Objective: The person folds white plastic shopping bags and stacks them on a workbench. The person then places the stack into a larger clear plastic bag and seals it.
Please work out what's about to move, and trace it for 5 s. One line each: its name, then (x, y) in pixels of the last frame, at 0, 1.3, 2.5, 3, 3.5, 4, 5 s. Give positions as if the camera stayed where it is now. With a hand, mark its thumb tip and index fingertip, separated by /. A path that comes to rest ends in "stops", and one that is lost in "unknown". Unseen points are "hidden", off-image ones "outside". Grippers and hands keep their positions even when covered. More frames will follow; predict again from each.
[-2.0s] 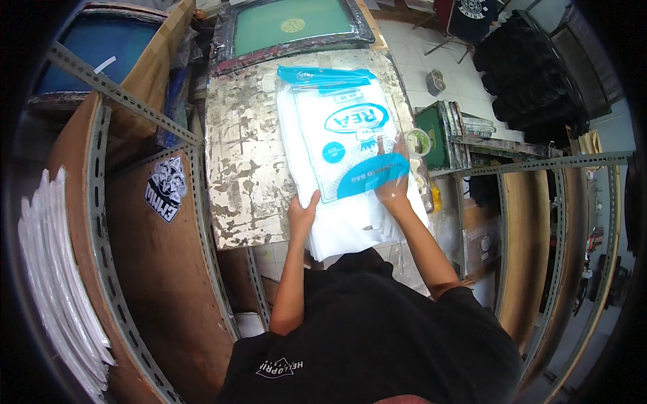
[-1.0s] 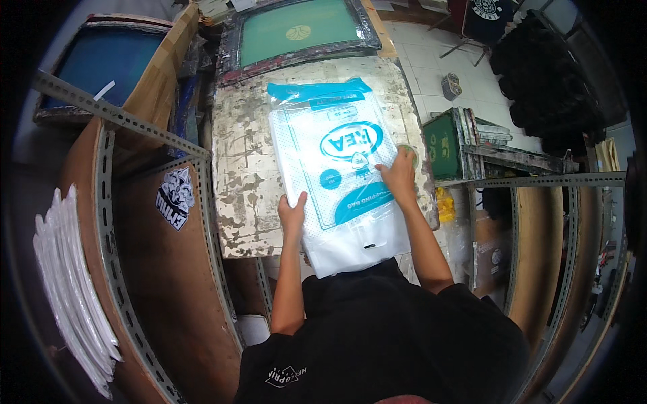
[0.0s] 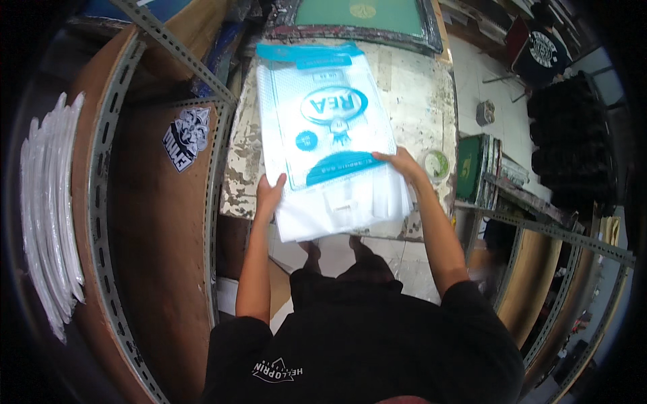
clear blue-printed plastic bag with stack of white shopping bags: (328, 139) (331, 130) (321, 126) (329, 146) (329, 145) (325, 136) (325, 144)
left hand: (282, 175)/(277, 171) (293, 143)/(275, 138) (277, 158)/(273, 156) (287, 180)/(280, 178) (280, 159)/(272, 164) (277, 151)/(271, 148) (326, 178)/(328, 171)
right hand: (372, 155)/(377, 148) (375, 112)/(372, 118) (377, 137)/(381, 139) (384, 156)/(390, 156) (387, 137)/(389, 138) (373, 120)/(377, 124) (318, 141)/(325, 119)

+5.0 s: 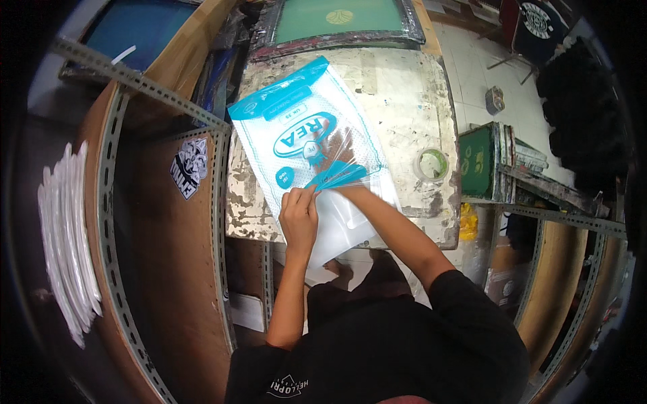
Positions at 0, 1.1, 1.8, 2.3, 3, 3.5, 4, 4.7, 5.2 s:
clear blue-printed plastic bag with stack of white shopping bags: (311, 160) (314, 165) (309, 170) (310, 156) (303, 152) (305, 152) (312, 151) (299, 149) (320, 153)
left hand: (315, 194)/(315, 187) (329, 202)/(330, 196) (324, 208)/(329, 198) (326, 210)/(323, 193) (320, 209)/(322, 204) (325, 214)/(327, 210) (285, 185)/(279, 188) (366, 106)/(353, 105) (305, 203)/(290, 206)
right hand: (308, 158)/(311, 135) (355, 189)/(351, 168) (338, 231)/(341, 206) (330, 212)/(334, 194) (344, 184)/(360, 160) (360, 182)/(370, 161) (374, 148)/(386, 143) (297, 278)/(290, 268) (387, 145)/(407, 133)

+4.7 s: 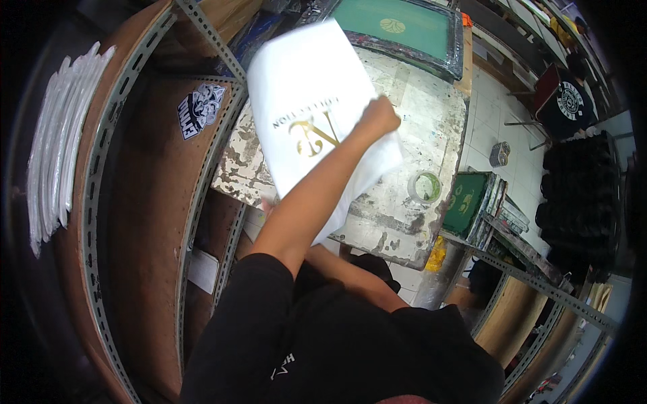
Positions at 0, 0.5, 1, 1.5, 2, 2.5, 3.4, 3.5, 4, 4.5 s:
clear blue-printed plastic bag with stack of white shopping bags: (318, 126) (334, 139) (340, 140) (333, 135) (332, 148) (330, 149) (332, 141) (330, 140) (329, 133) (325, 126)
left hand: (395, 115)/(383, 109) (301, 178)/(284, 175) (294, 175)/(274, 162) (336, 172)/(335, 169) (329, 188)/(330, 184) (340, 194)/(339, 180) (336, 205)/(345, 194) (332, 199)/(344, 185) stops
right hand: (266, 245)/(262, 233) (395, 157)/(417, 154) (396, 158)/(409, 155) (339, 206)/(341, 193) (361, 196)/(365, 187) (355, 193)/(355, 184) (335, 200)/(339, 192) (335, 194)/(337, 181) (299, 165)/(308, 137) (312, 145)/(320, 122)

